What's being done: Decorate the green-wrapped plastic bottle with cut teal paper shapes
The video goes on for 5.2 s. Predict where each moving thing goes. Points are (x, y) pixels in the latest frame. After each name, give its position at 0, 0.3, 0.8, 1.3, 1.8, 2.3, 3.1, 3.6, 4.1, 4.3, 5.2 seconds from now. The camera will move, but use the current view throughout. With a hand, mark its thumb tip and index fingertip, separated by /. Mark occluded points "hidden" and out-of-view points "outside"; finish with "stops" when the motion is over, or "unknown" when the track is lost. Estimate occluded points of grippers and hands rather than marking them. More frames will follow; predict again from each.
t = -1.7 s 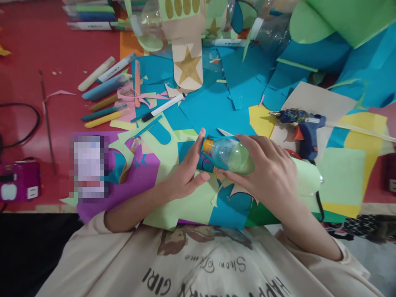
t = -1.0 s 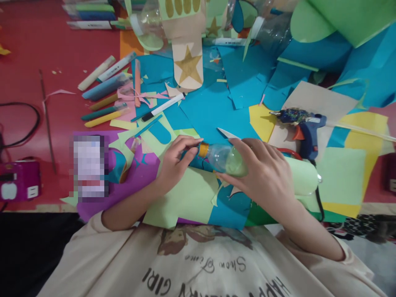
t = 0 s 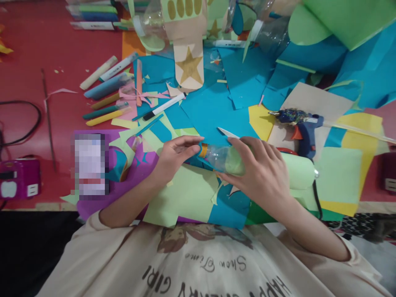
green-wrapped plastic bottle with orange cap: (260, 164) (255, 166) (255, 165) (260, 162) (259, 161) (258, 161) (256, 165) (258, 161) (261, 161) (261, 162) (243, 171)
left hand: (202, 146)/(202, 141) (196, 151)/(203, 146) (198, 149)/(191, 144) (199, 144)/(192, 150) (200, 143)/(192, 150) (201, 146)/(191, 152) (196, 152)/(198, 152) (202, 148)/(204, 146) (202, 154)/(208, 144) (202, 154)/(203, 143) (177, 139)/(204, 134)
right hand: (220, 165)/(227, 142) (216, 172)/(225, 144) (218, 171)/(227, 143) (223, 162)/(228, 140) (222, 160)/(227, 140) (224, 160)/(225, 141) (220, 165)/(221, 146) (218, 163)/(225, 141) (218, 163)/(226, 141) (219, 164)/(226, 142) (206, 174)/(207, 152)

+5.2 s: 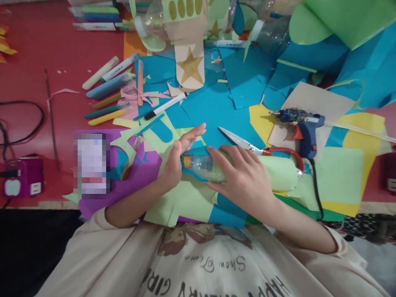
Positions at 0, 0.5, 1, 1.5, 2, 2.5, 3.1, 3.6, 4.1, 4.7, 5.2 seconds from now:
green-wrapped plastic bottle with orange cap: (244, 170) (243, 169) (261, 159) (300, 100) (239, 62) (238, 79) stops
teal paper strip: (193, 158) (194, 159) (198, 161) (196, 150) (203, 148) (204, 151) (204, 151) (203, 148) (210, 144) (210, 146) (209, 148)
white marker with black tip: (170, 103) (170, 103) (170, 103) (170, 103) (170, 103) (161, 108) (247, 122) (270, 148) (256, 131) (253, 125) (276, 122)
black marker cap: (150, 116) (150, 116) (150, 116) (150, 116) (150, 116) (149, 115) (226, 111) (256, 142) (238, 122) (237, 112) (226, 114)
left hand: (178, 138)/(204, 134) (186, 140)/(213, 157) (199, 149)/(202, 135) (193, 142)/(186, 135) (198, 150)/(203, 135) (197, 152)/(203, 136) (204, 155)/(204, 134) (202, 157)/(201, 131) (208, 153)/(212, 128) (208, 155)/(211, 132) (212, 158)/(213, 130)
right hand: (206, 173)/(208, 151) (200, 175)/(207, 152) (213, 165)/(218, 137) (233, 129)/(245, 76) (210, 92)/(207, 43) (168, 103)/(160, 107) (233, 129)/(230, 126) (252, 144)/(259, 146) (242, 129)/(236, 128) (236, 116)/(238, 123) (276, 118)/(264, 107)

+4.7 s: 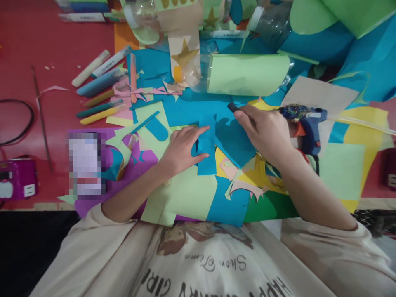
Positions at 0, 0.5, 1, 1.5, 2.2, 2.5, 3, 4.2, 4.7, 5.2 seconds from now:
white marker with black tip: (251, 122) (274, 119) (260, 133) (268, 129) (243, 141) (240, 142) (236, 143) (239, 146) (238, 142) (245, 142)
black marker cap: (233, 108) (222, 111) stops
left hand: (205, 153)/(208, 129) (209, 156)/(210, 128) (207, 155)/(212, 130) (207, 153)/(209, 130) (211, 160)/(210, 129) stops
right hand: (233, 113)/(235, 120) (274, 115)/(262, 103) (248, 119)/(233, 139) (248, 122)/(250, 128) (222, 138)/(229, 143) (220, 139)/(225, 145) (216, 141)/(221, 146) (220, 144)/(225, 151) (220, 139)/(224, 146) (229, 140)/(232, 147)

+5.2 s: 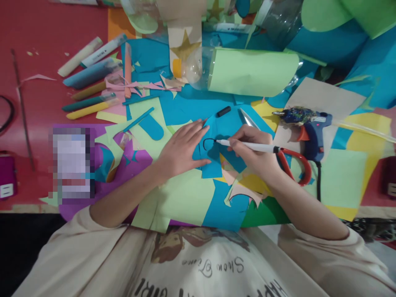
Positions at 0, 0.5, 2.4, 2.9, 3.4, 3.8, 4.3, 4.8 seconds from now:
white marker with black tip: (247, 146) (243, 152) (260, 142) (259, 140) (259, 141) (256, 144) (244, 151) (242, 150)
left hand: (211, 162)/(210, 128) (210, 162)/(209, 128) (212, 190)/(223, 176) unknown
right hand: (230, 142)/(233, 150) (226, 149)/(230, 156) (245, 129)/(233, 130) (244, 131)/(230, 130) (242, 133)/(229, 131) (238, 135)/(229, 136) (220, 147)/(220, 149) (220, 148)/(218, 146)

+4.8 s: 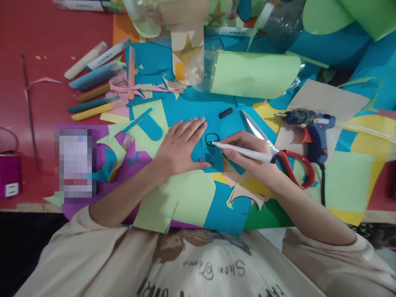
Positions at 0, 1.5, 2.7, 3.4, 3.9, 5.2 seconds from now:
white marker with black tip: (244, 152) (238, 159) (236, 164) (237, 164) (238, 165) (250, 151)
left hand: (210, 165)/(206, 125) (209, 164)/(206, 125) (204, 145)/(207, 125) (206, 157)/(207, 125) unknown
right hand: (222, 150)/(220, 148) (216, 157)/(215, 157) (215, 163)/(217, 168) (218, 164)/(224, 174) (219, 165)/(230, 174) (226, 145)/(225, 149)

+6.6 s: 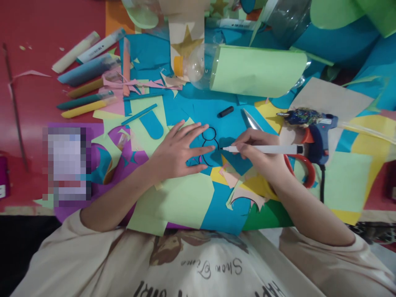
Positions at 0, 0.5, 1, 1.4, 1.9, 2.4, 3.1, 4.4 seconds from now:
teal paper strip: (210, 138) (209, 136) (210, 136) (209, 136) (209, 137) (209, 137) (212, 155) (213, 167)
white marker with black tip: (263, 149) (255, 152) (258, 153) (248, 162) (252, 158) (256, 154) (269, 145) (246, 149)
left hand: (207, 168)/(213, 151) (207, 168)/(214, 148) (204, 163)/(213, 148) (204, 163)/(213, 148) (204, 163)/(214, 149) (203, 161)/(213, 148) (204, 169)/(214, 153) (199, 182)/(213, 164)
right hand: (237, 146)/(236, 154) (232, 146)/(233, 154) (232, 152)/(232, 161) (225, 162)/(227, 169) (229, 156)/(233, 165) (231, 151)/(234, 160) (242, 138)/(241, 144) (220, 149)/(225, 154)

